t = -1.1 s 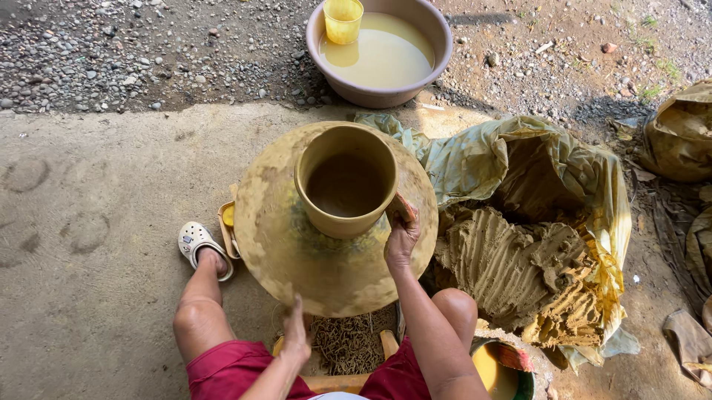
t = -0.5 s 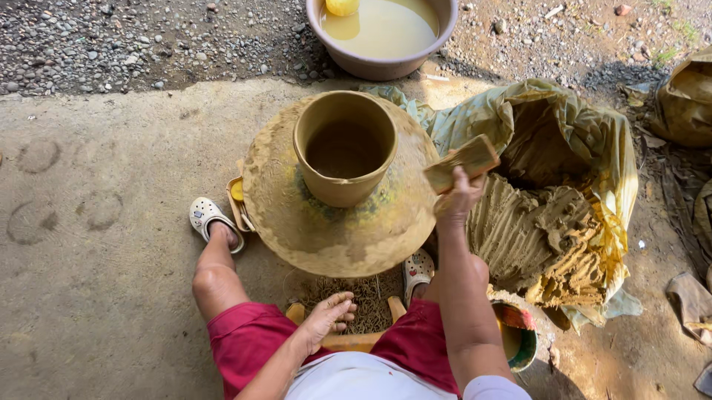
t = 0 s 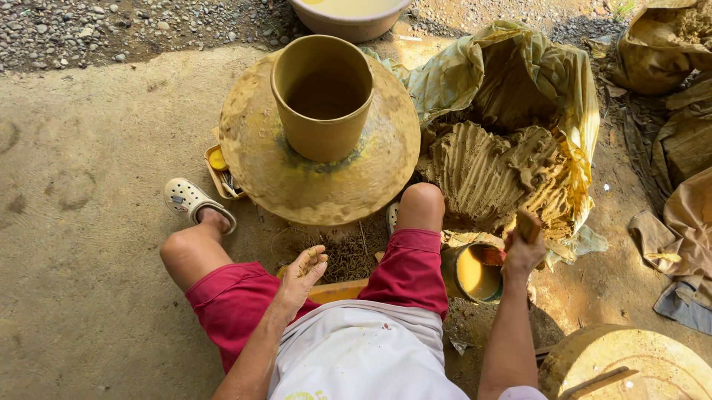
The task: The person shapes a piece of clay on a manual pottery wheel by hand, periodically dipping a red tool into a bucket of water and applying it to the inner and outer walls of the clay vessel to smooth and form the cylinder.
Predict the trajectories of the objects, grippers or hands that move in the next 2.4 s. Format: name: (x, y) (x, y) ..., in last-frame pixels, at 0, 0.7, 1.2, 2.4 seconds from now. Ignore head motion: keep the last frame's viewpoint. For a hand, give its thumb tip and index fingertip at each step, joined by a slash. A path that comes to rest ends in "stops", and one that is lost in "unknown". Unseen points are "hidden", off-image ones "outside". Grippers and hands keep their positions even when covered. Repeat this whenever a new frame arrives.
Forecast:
cylindrical clay vessel: (323, 96) (323, 96) (323, 96) (336, 113)
left hand: (324, 264)/(324, 249) (331, 271)/(334, 257) (327, 255)/(328, 240) (288, 159)/(279, 147)
right hand: (517, 225)/(524, 218) (510, 272)/(536, 275) (617, 202)/(635, 204) (399, 120)/(385, 117)

